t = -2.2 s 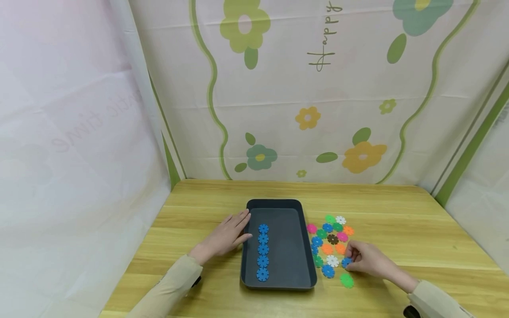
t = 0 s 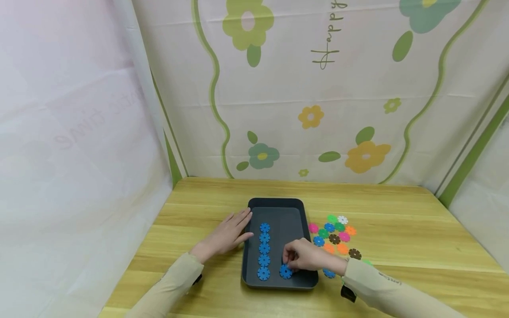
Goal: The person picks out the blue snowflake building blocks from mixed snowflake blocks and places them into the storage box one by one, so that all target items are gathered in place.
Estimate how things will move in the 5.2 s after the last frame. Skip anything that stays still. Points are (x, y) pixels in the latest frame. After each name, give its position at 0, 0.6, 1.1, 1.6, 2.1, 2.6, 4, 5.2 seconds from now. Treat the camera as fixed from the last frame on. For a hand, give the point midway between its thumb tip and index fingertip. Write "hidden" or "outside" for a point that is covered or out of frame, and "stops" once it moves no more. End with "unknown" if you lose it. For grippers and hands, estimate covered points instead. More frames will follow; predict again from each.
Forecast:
blue snowflake block: (329, 273) (329, 273) (329, 273) (329, 273) (329, 273) (329, 270) (304, 251) (285, 261)
right hand: (287, 269) (287, 268) (305, 256) (332, 268) (333, 278) (330, 276) (307, 249) (287, 258)

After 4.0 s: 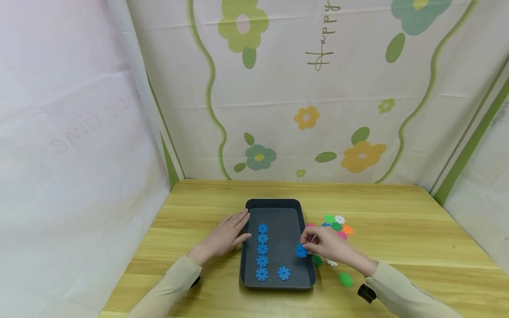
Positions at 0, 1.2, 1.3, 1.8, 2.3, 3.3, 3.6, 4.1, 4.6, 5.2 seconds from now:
blue snowflake block: (301, 251) (283, 261) stops
right hand: (304, 249) (284, 258) (284, 258) (285, 255) (304, 240) (330, 227) (329, 230) (328, 230) (333, 227) (325, 221)

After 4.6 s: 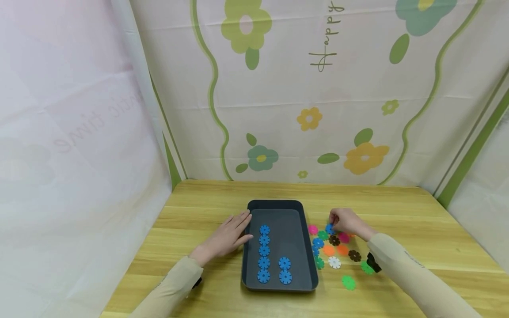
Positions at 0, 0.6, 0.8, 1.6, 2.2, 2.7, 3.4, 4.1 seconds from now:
blue snowflake block: (330, 229) (323, 224) (316, 221) (286, 244) (284, 249) stops
right hand: (335, 229) (327, 223) (320, 221) (289, 242) (286, 247) (287, 249) (290, 243) (315, 236)

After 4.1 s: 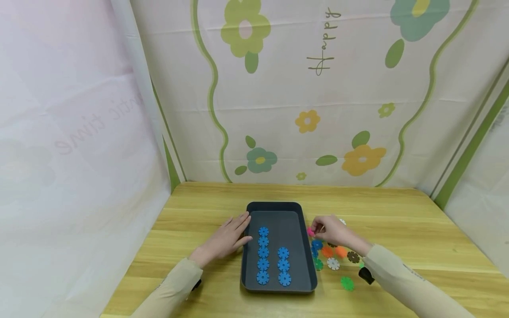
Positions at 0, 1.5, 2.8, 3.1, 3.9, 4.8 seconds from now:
blue snowflake block: (317, 245) (318, 242) (285, 238) (283, 239) stops
right hand: (314, 237) (320, 240) (285, 236) (283, 237) (284, 238) (311, 238)

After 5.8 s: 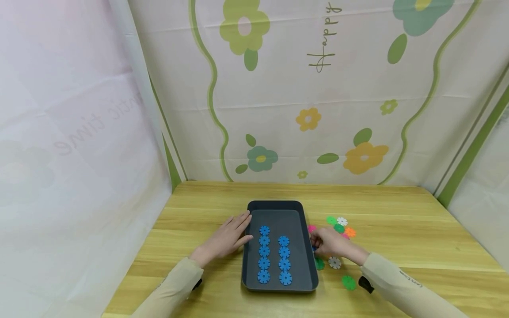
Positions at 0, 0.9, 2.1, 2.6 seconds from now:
blue snowflake block: (316, 251) (319, 243) (286, 228) (284, 230)
right hand: (316, 254) (320, 240) (287, 226) (286, 227)

